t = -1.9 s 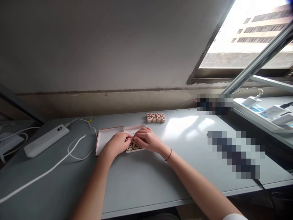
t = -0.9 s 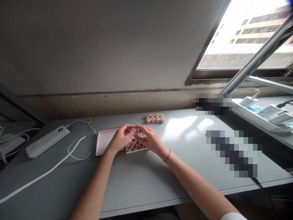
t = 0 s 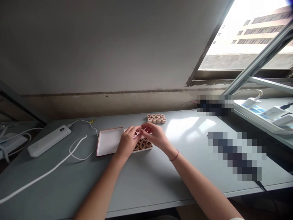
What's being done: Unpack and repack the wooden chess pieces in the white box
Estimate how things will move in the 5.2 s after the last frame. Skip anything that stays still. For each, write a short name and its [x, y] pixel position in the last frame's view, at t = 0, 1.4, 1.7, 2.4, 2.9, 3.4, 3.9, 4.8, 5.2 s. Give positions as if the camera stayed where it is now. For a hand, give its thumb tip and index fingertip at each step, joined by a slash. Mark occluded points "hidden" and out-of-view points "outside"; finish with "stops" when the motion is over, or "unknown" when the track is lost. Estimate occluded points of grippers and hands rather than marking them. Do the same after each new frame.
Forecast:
round wooden chess piece: [139, 130] [152, 124] stops
round wooden chess piece: hidden hidden hidden [144, 131] [158, 126] [157, 125] hidden hidden hidden
round wooden chess piece: hidden hidden hidden [138, 129] [132, 127] [140, 131] [157, 125] stops
left hand: [141, 134]/[142, 128] [129, 132]/[130, 132] [136, 139]/[135, 144] [140, 128]/[139, 128] [135, 129]/[133, 125] [141, 133]/[142, 129] [145, 139]/[142, 130] [141, 137]/[143, 141] [142, 137]/[145, 138]
right hand: [142, 130]/[141, 129] [150, 126]/[149, 124] [145, 131]/[142, 131] [141, 134]/[138, 129] [159, 126]/[158, 126] [141, 131]/[140, 132] [159, 125]/[157, 122] [150, 131]/[147, 132] [148, 135]/[147, 138]

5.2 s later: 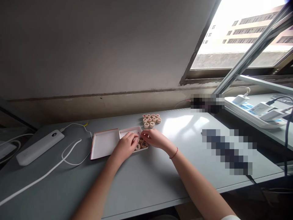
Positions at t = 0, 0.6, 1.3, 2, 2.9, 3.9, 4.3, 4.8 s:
round wooden chess piece: hidden [141, 132] [152, 125] hidden hidden hidden hidden hidden
round wooden chess piece: hidden [135, 131] [133, 132] [157, 125] stops
round wooden chess piece: hidden hidden hidden hidden hidden [144, 131] [144, 129] [162, 127]
left hand: [137, 138]/[140, 138] [134, 129]/[133, 128] [136, 134]/[135, 128] [141, 139]/[141, 136] [139, 138]/[140, 140] [140, 133]/[140, 131] [138, 129]/[136, 127] [136, 132]/[135, 126]
right hand: [143, 135]/[142, 139] [139, 135]/[135, 131] [150, 126]/[151, 128] [160, 127]/[159, 127] [148, 135]/[141, 135] [145, 136]/[142, 136] [144, 132]/[142, 130] [163, 128]/[164, 131]

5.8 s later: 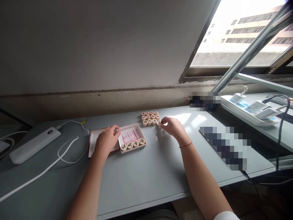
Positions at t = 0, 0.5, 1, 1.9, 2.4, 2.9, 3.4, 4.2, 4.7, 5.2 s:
round wooden chess piece: hidden hidden hidden hidden [141, 127] [147, 129] [149, 130] hidden hidden hidden
round wooden chess piece: [124, 147] [124, 147] [124, 147] [123, 140] [131, 127] [133, 128] [154, 126] [147, 126] stops
round wooden chess piece: [130, 145] [130, 145] [130, 145] [130, 145] [130, 145] [130, 145] [130, 145] [130, 145] [129, 142] [129, 138]
left hand: [119, 130]/[119, 130] [118, 135]/[120, 134] [121, 134]/[124, 137] [125, 140]/[127, 138] [133, 128]/[130, 123] [135, 131]/[134, 125] [124, 132]/[127, 124] [119, 133]/[122, 133] [132, 140]/[131, 145] [132, 137]/[129, 139]
right hand: [164, 125]/[162, 125] [160, 124]/[160, 121] [148, 124]/[147, 123] [140, 129]/[139, 132] [141, 130]/[138, 125] [146, 129]/[147, 130] [153, 128]/[152, 125] [147, 128]/[147, 127] [138, 131]/[142, 138] [138, 130]/[139, 132]

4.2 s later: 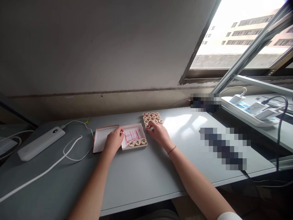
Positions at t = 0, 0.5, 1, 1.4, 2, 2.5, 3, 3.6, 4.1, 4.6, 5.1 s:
round wooden chess piece: hidden hidden hidden [136, 135] [155, 128] hidden hidden hidden hidden hidden hidden
round wooden chess piece: [131, 144] [131, 140] [131, 137] [133, 134] [132, 133] [138, 135] [153, 127] stops
round wooden chess piece: [137, 142] [137, 142] [137, 142] [137, 142] [137, 142] [137, 142] [137, 142] [137, 142] [137, 142] [137, 142] [138, 132]
left hand: [121, 133]/[124, 133] [134, 140]/[132, 145] [134, 136]/[131, 139] [135, 133]/[133, 133] [136, 136]/[134, 129] [138, 139]/[137, 132] [124, 137]/[125, 135] [124, 136]/[124, 136] [138, 141]/[137, 144] [138, 141]/[138, 144] [139, 133]/[138, 132]
right hand: [148, 128]/[149, 128] [140, 131]/[144, 138] [140, 130]/[141, 132] [136, 137]/[134, 135] [158, 128]/[157, 129] [138, 136]/[138, 135] [155, 131]/[154, 130] [153, 129]/[152, 128] [142, 136]/[150, 141] [143, 135]/[145, 140] [140, 136]/[138, 135]

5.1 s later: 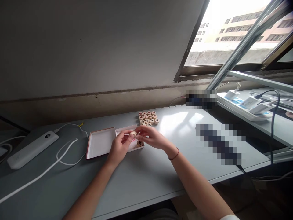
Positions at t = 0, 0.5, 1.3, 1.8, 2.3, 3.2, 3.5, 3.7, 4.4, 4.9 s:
round wooden chess piece: [138, 136] [154, 126] hidden hidden hidden hidden hidden hidden hidden hidden
round wooden chess piece: [133, 133] [128, 134] [153, 125] stops
round wooden chess piece: [140, 143] [140, 143] [140, 143] [138, 144] [152, 124] [157, 127] hidden hidden hidden hidden
round wooden chess piece: hidden hidden hidden hidden [137, 142] [138, 138] [156, 124] stops
left hand: [133, 134]/[133, 133] [131, 136]/[129, 129] [141, 147]/[140, 138] [141, 148]/[140, 143] [140, 143]/[139, 136] [137, 139]/[137, 139] [130, 137]/[130, 134] [120, 138]/[120, 134] [119, 140]/[122, 141] [120, 136]/[120, 132]
right hand: [135, 137]/[134, 136] [156, 125]/[157, 127] [157, 125]/[157, 123] [152, 126]/[152, 125] [151, 123]/[151, 126] [138, 139]/[139, 140] [153, 124]/[154, 127] [158, 123]/[164, 129] [138, 130]/[136, 132] [134, 131]/[133, 132]

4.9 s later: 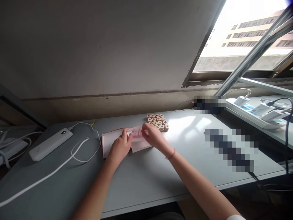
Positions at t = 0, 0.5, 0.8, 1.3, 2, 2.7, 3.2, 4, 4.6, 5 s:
white box base: [140, 138] [142, 136] [141, 134] [140, 132] [140, 132] [140, 132] [140, 132] [140, 132] [145, 146] [144, 146]
folded red-lined chessboard sheet: [138, 134] [163, 139] [163, 139] [164, 139] [164, 139] [164, 139] [164, 139] [163, 138] [145, 148] [143, 148]
left hand: [131, 135]/[130, 131] [135, 148]/[134, 150] [134, 146]/[133, 148] [137, 145]/[135, 147] [138, 153]/[134, 160] [138, 153]/[135, 160] [138, 153]/[136, 160] [136, 143]/[138, 139] [143, 158]/[142, 154] [126, 139]/[129, 132]
right hand: [145, 131]/[143, 132] [165, 135]/[166, 132] [164, 137]/[164, 137] [148, 148]/[150, 153] [149, 160]/[153, 162] [146, 155]/[150, 159] [146, 155]/[149, 160] [170, 142]/[169, 144] [145, 153]/[149, 152] [146, 152]/[141, 145]

